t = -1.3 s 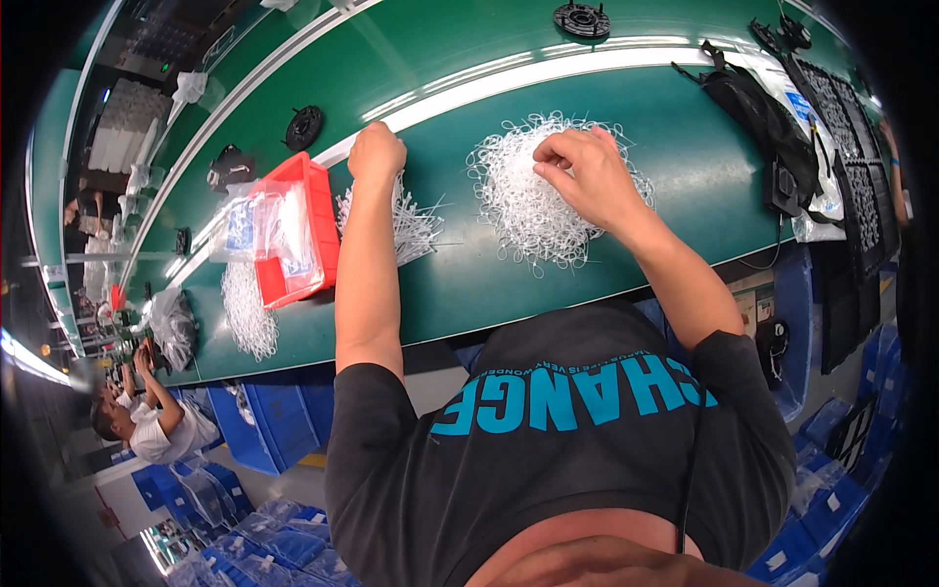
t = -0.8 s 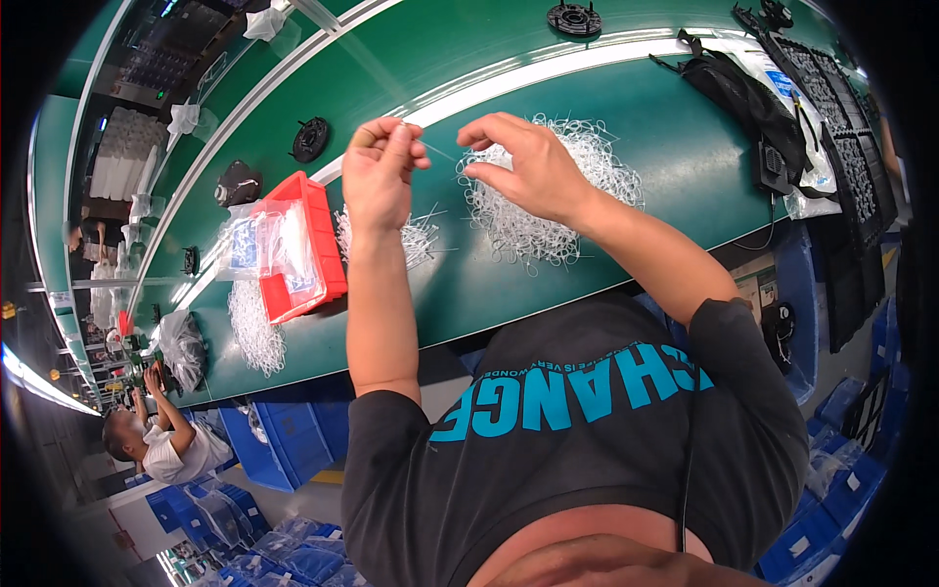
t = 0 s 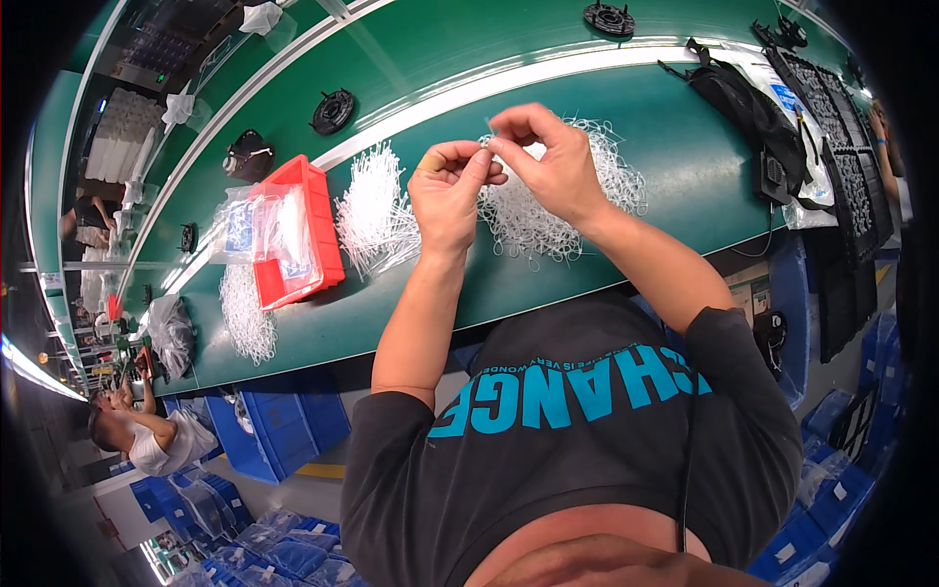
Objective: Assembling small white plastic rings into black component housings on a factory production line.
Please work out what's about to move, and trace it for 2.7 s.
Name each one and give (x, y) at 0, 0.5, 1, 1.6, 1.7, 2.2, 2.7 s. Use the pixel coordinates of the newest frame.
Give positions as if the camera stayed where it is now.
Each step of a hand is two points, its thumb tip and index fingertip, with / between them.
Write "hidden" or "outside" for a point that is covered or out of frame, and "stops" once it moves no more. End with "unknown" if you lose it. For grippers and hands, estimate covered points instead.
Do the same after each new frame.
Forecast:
thin white cable tie: (489, 136) (484, 145) (499, 154) hidden hidden hidden hidden
left hand: (482, 150)/(478, 146) (474, 152)/(469, 148) (498, 162)/(498, 157) (402, 170)/(399, 167) (405, 158)/(401, 158) (457, 149)/(455, 141) (473, 155)/(470, 149)
right hand: (498, 142)/(499, 123) (500, 150)/(497, 148) (506, 152)/(511, 146) (533, 149)/(535, 142) (526, 152)/(528, 144) (491, 160)/(491, 143) (500, 155)/(498, 150)

